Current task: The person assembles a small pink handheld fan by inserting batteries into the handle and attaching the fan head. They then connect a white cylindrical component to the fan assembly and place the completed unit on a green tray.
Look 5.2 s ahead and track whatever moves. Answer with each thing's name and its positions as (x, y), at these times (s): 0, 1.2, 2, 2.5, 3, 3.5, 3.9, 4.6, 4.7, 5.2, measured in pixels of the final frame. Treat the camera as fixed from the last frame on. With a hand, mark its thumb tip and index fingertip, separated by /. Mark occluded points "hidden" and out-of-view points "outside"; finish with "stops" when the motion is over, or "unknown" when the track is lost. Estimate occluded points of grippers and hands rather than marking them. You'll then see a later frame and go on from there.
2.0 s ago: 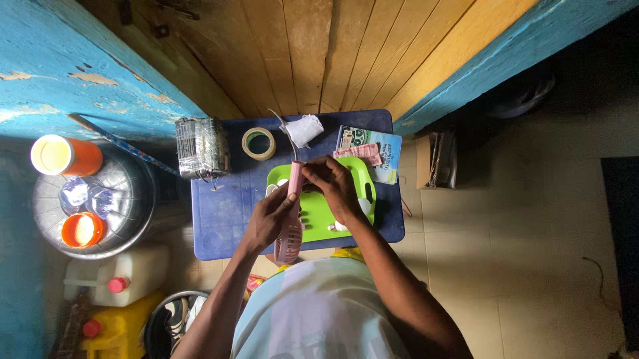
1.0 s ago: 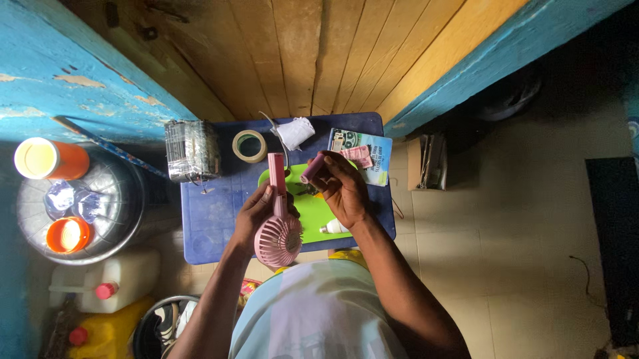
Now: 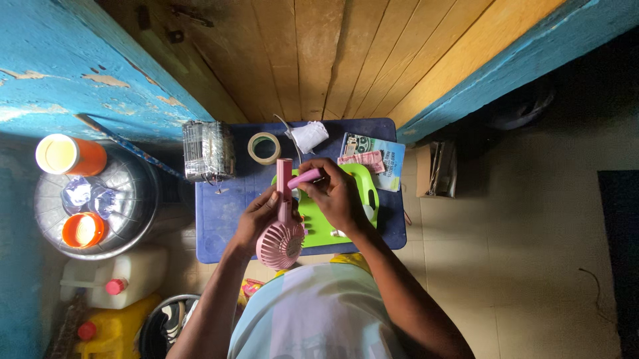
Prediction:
pink handheld fan: (283, 219) (287, 223) (289, 222) (290, 222) (291, 225) (263, 218) (231, 234) (193, 228) (193, 223) (212, 214)
pink cylindrical battery: (305, 178) (295, 186) (299, 184) (300, 183) (298, 186) (298, 192) (295, 204) (266, 219) (267, 219) (269, 226)
bunch of pink and orange batteries: (305, 227) (305, 227) (305, 227) (305, 227) (305, 227) (305, 227) (305, 227) (305, 227) (305, 227) (188, 210)
left hand: (273, 194)/(291, 190) (280, 199)/(296, 195) (287, 201)/(303, 193) (286, 197)/(302, 194) (287, 200)/(301, 196) (251, 203)/(259, 196) (212, 232)/(212, 225) (170, 223)/(177, 220) (172, 217)/(179, 214) (196, 202)/(203, 201)
right hand: (302, 184)/(303, 168) (304, 179)/(304, 173) (306, 181)/(301, 163) (305, 182)/(308, 169) (302, 179)/(307, 170) (304, 183)/(309, 177) (301, 205)/(300, 200) (266, 225)/(263, 212) (269, 228)/(263, 213) (276, 236)/(270, 220)

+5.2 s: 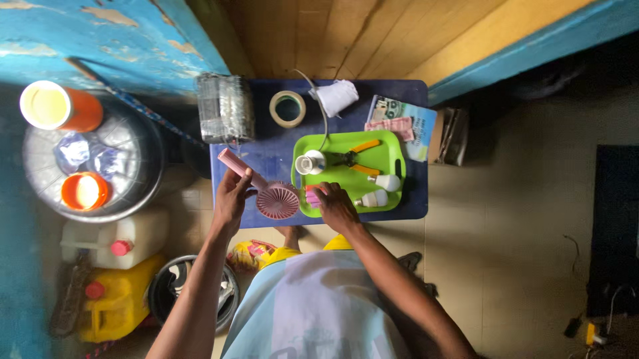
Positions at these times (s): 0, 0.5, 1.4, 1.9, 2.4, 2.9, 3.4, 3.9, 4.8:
pink handheld fan: (263, 186) (273, 195) (262, 230) (262, 210) (306, 197) (330, 197) (349, 210) (364, 207) (362, 206)
pink cylindrical battery: (313, 197) (315, 194) (299, 194) hidden hidden hidden hidden hidden hidden
bunch of pink and orange batteries: (313, 195) (313, 197) (301, 191) (341, 198) (359, 193) (373, 199) (382, 169) (386, 174) (389, 172)
left hand: (247, 173)/(251, 172) (257, 180)/(262, 180) (237, 225)/(243, 221) (237, 198)/(245, 193) (294, 172)/(303, 174) (336, 174)/(337, 178) (357, 190)/(359, 186) (365, 185)/(368, 183) (369, 185)/(367, 184)
right hand: (321, 208)/(315, 191) (321, 204)/(307, 186) (309, 195)/(302, 184) (354, 214)/(336, 190) (378, 183)/(358, 171) (376, 195)/(369, 184) (375, 173)/(388, 166) (388, 185)/(401, 163) (388, 184)/(396, 173)

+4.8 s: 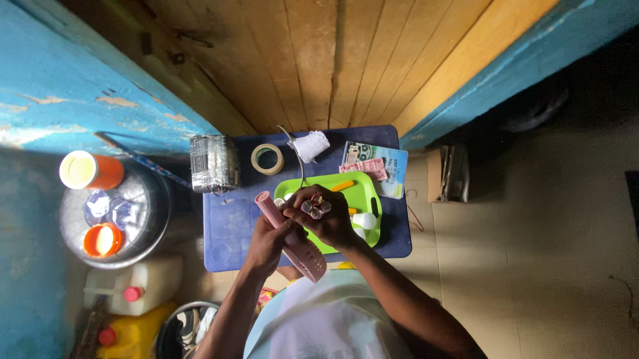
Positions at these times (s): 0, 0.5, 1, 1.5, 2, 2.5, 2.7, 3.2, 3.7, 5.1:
pink handheld fan: (292, 239) (274, 241) (281, 245) (303, 237) (314, 240) (314, 237) (309, 238) (298, 239) (285, 239) (293, 238)
bunch of pink and orange batteries: (316, 206) (322, 213) (318, 219) hidden hidden hidden hidden hidden (309, 237) (314, 223)
left hand: (295, 219)/(298, 218) (288, 222)/(292, 213) (299, 243)/(302, 203) (318, 237)/(325, 204) (327, 237)/(336, 205) (326, 237)/(334, 204) (320, 235)/(327, 205) (311, 247)/(317, 211) (302, 251)/(306, 210) (316, 247)/(316, 203)
right hand: (288, 215)/(298, 205) (296, 212)/(307, 208) (319, 202)/(321, 212) (315, 221)/(314, 211) (319, 216)/(316, 210) (315, 218)/(311, 210) (311, 225)/(309, 211) (304, 227)/(303, 220) (305, 229)/(309, 230) (317, 224)/(314, 212)

